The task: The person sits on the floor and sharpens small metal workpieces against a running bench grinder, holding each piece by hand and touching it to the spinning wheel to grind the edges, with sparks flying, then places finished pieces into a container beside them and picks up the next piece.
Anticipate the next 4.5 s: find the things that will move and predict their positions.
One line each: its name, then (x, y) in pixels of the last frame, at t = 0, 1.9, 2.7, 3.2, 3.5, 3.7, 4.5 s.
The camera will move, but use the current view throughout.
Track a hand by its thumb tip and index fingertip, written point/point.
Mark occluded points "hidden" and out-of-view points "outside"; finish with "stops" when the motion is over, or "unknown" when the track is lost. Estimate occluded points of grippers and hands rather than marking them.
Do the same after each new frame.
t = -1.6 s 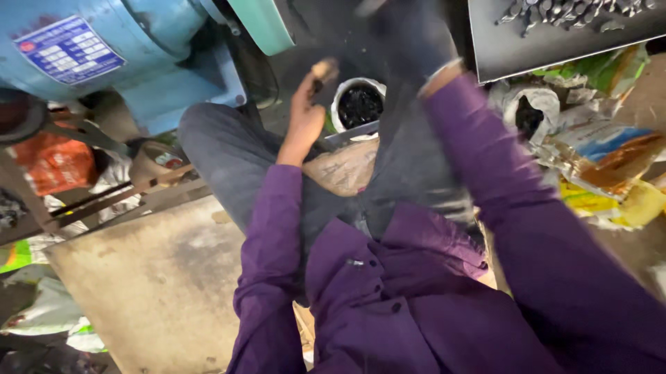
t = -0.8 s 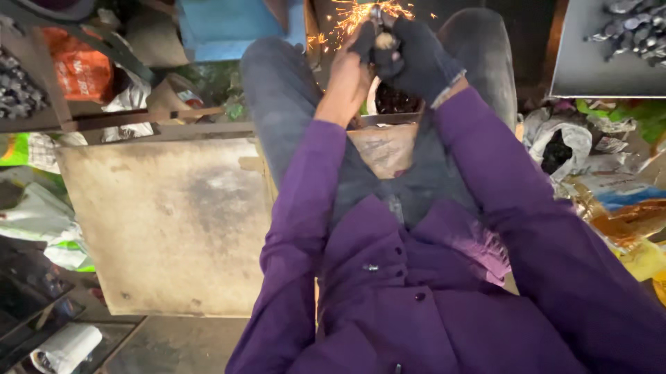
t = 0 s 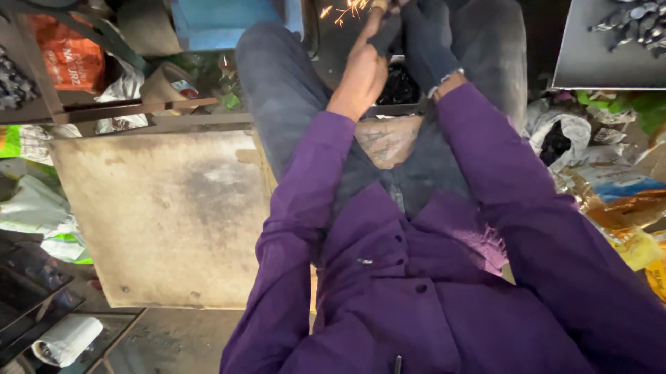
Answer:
small metal workpiece: hidden hidden (363, 50) (381, 6) (381, 11) (379, 29) (383, 30)
left hand: (391, 27)/(394, 3) (374, 94)/(385, 57) (350, 45)/(348, 21) (367, 33)/(375, 11) (371, 28)/(382, 9) (360, 42)/(363, 17) (368, 32)/(372, 9)
right hand: (406, 3)/(399, 5) outside (369, 59)/(368, 55) (392, 7)/(383, 14) (386, 20)/(377, 30) (393, 36)/(393, 25) (383, 38)/(387, 20)

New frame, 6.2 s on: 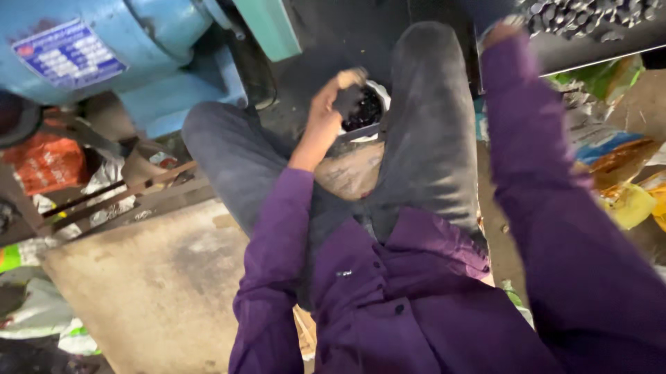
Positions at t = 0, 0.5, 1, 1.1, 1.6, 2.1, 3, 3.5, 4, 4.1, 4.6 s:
small metal workpiece: hidden (306, 103) (307, 86) (306, 63) (308, 62) (315, 59) (327, 53) (310, 57) hidden hidden hidden
small metal workpiece: hidden hidden hidden hidden hidden hidden hidden hidden hidden outside (304, 101)
left hand: (354, 97)/(354, 73) (291, 99)/(281, 76) (298, 86)/(302, 69) (301, 87)/(308, 68) (313, 83)/(306, 61) (326, 78)/(320, 47) (321, 80)/(315, 55) (314, 90)/(312, 61) (368, 121)/(377, 94) (343, 102)/(346, 72) (289, 90)/(294, 77)

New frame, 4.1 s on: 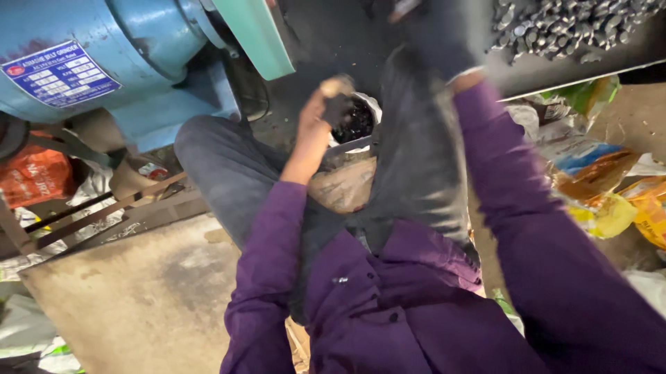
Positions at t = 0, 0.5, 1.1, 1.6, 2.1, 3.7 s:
small metal workpiece: (399, 14) (297, 116) (305, 76) (310, 81) (316, 87) hidden
left hand: (336, 117)/(339, 88) (283, 105)/(287, 92) (301, 92)/(302, 77) (317, 87)/(309, 60) (304, 95)/(299, 70) (325, 123)/(328, 93)
right hand: (404, 26)/(406, 22) (303, 114)/(297, 122) (313, 88)/(313, 89) (328, 62)/(332, 59) (315, 95)/(312, 84) unknown

